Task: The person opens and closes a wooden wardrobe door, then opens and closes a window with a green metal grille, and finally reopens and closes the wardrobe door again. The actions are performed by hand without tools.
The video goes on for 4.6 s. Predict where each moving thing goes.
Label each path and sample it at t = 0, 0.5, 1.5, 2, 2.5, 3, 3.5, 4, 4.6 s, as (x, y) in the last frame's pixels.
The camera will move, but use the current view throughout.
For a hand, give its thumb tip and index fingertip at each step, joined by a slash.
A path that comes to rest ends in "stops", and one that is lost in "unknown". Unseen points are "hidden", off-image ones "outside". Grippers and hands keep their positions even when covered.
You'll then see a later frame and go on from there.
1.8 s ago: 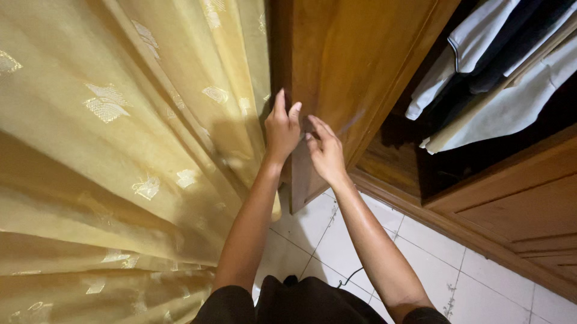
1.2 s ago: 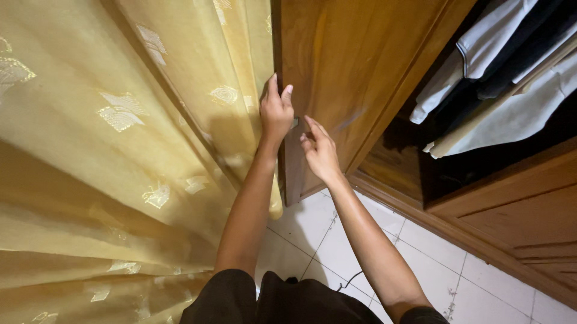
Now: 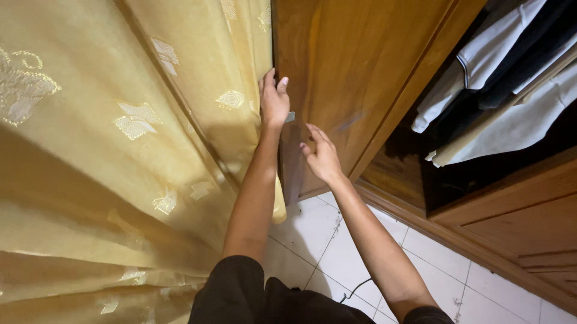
carved wooden wardrobe door: (343, 77) (341, 77) (343, 71) (342, 73) (339, 79) (341, 91) (346, 100) (358, 115) (396, 137)
left hand: (284, 78)/(272, 68) (281, 71)/(271, 67) (279, 66)/(273, 69) (277, 68)/(266, 62) (278, 85)/(267, 78) (291, 103)/(278, 96) (302, 137)/(293, 130) (324, 163)/(313, 160) (366, 182)/(354, 168)
right hand: (303, 145)/(308, 123) (303, 145)/(308, 125) (297, 130)/(302, 111) (295, 126)/(310, 101) (312, 142)/(330, 116) (315, 157)/(333, 131) (326, 179)/(343, 152) (346, 202)/(362, 172) (380, 219)/(395, 188)

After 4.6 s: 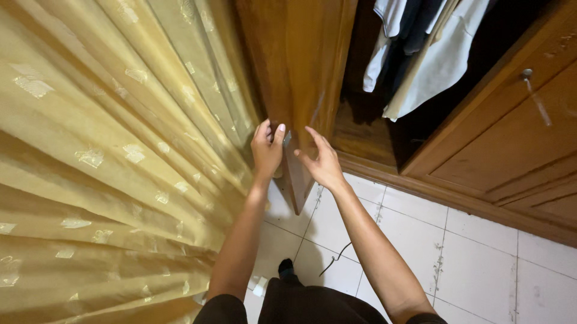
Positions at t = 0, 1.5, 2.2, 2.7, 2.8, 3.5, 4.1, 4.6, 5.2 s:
carved wooden wardrobe door: (299, 81) (369, 96) (386, 95) (408, 79) (412, 77) (432, 64) (448, 50) (455, 40) (464, 23)
left hand: (282, 125)/(274, 117) (373, 102)/(360, 89) (408, 104)/(390, 91) (439, 103)/(417, 87) (445, 102)/(421, 86) (480, 93)/(451, 79) (520, 76)/(485, 66) (538, 62)/(510, 50) (547, 44)/(527, 29)
right hand: (296, 153)/(308, 126) (386, 164)/(404, 138) (411, 165)/(430, 140) (432, 149)/(450, 125) (435, 145)/(453, 120) (453, 124)/(475, 99) (484, 104)/(495, 87) (506, 83)/(514, 71) (517, 68)/(522, 55)

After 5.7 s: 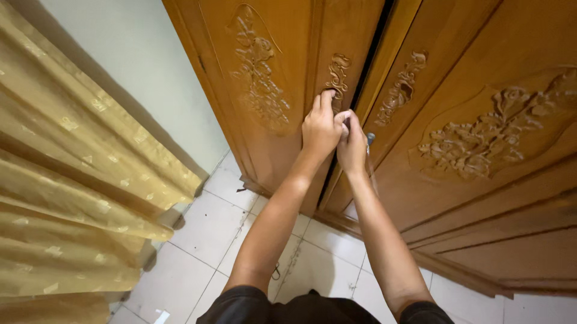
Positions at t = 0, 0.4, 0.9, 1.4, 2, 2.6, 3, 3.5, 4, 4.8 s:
carved wooden wardrobe door: (270, 83) (275, 80) (276, 74) (277, 73) (278, 74) (275, 85) stops
left hand: (346, 110)/(333, 93) (353, 101)/(339, 82) (356, 91)/(345, 76) (359, 86)/(348, 75) (359, 88)/(346, 79) (357, 115)/(347, 95) (331, 134)/(325, 119) (255, 157)/(249, 143) (151, 210)/(143, 193) outside
right hand: (343, 127)/(342, 117) (351, 115)/(376, 98) (355, 110)/(381, 95) (356, 106)/(380, 96) (355, 108)/(379, 98) (357, 113)/(376, 98) (336, 124)/(355, 108) (260, 144)/(273, 127) (156, 189)/(159, 171) outside

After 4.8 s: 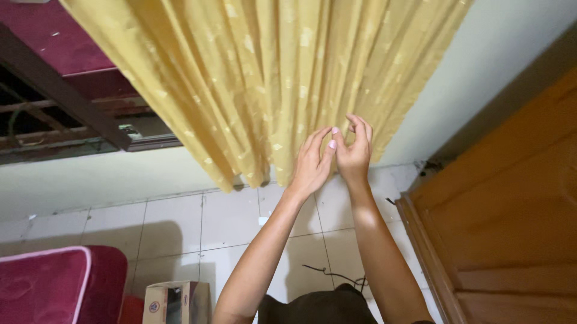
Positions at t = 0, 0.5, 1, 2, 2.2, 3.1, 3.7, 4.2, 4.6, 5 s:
left hand: (332, 143)/(329, 127) (270, 131)/(259, 118) (215, 115)/(203, 106) (96, 179)/(90, 172) (65, 187)/(53, 183) outside outside outside outside outside
right hand: (336, 131)/(349, 115) (267, 119)/(272, 106) (217, 111)/(216, 97) (109, 162)/(96, 149) (79, 169)/(65, 155) outside outside outside outside outside

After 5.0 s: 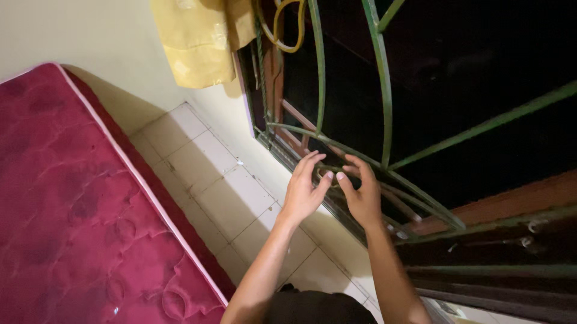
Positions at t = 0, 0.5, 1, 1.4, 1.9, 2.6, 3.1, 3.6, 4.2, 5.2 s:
left hand: (330, 174)/(323, 154) (341, 153)/(335, 135) (342, 145)/(342, 138) (338, 146)/(341, 140) (333, 158)/(342, 139) (332, 159)/(341, 138) (331, 158)/(338, 138) (328, 163)/(337, 140) (312, 197)/(320, 185) (309, 205)/(318, 201)
right hand: (340, 175)/(348, 156) (347, 164)/(358, 143) (342, 158)/(355, 144) (350, 155)/(357, 150) (351, 147)/(357, 144) (350, 148)/(355, 145) (346, 149)/(353, 145) (334, 157)/(343, 148) (336, 199)/(339, 194) (319, 218)/(325, 214)

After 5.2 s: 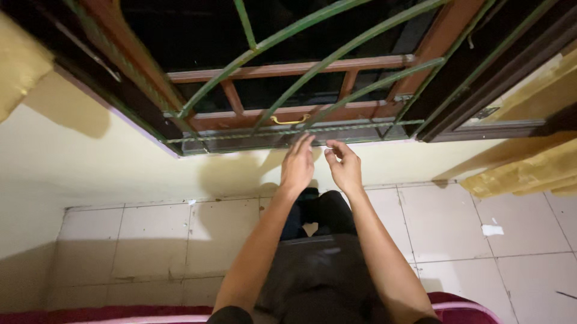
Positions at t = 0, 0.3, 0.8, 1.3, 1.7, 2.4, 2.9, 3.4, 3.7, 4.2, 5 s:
wood-framed glass window sash: (288, 22) (288, 22) (287, 28) (289, 26) (283, 29) (283, 12) outside outside outside outside outside
left hand: (308, 149)/(311, 136) (299, 136)/(300, 124) (297, 125)/(295, 121) (294, 125)/(292, 122) (296, 122)/(296, 120) (295, 110)/(293, 105) (296, 101)/(292, 89) (301, 115)/(300, 103) (294, 52)/(292, 34) (295, 43)/(298, 11) (291, 41)/outside
right hand: (329, 151)/(329, 143) (330, 143)/(331, 136) (318, 125)/(321, 121) (317, 115)/(318, 105) (314, 111)/(317, 104) (318, 113)/(320, 102) (328, 73)/(346, 50) (329, 74)/(346, 48) (330, 76)/(347, 47) (335, 76)/(344, 44) (359, 75)/(351, 76)

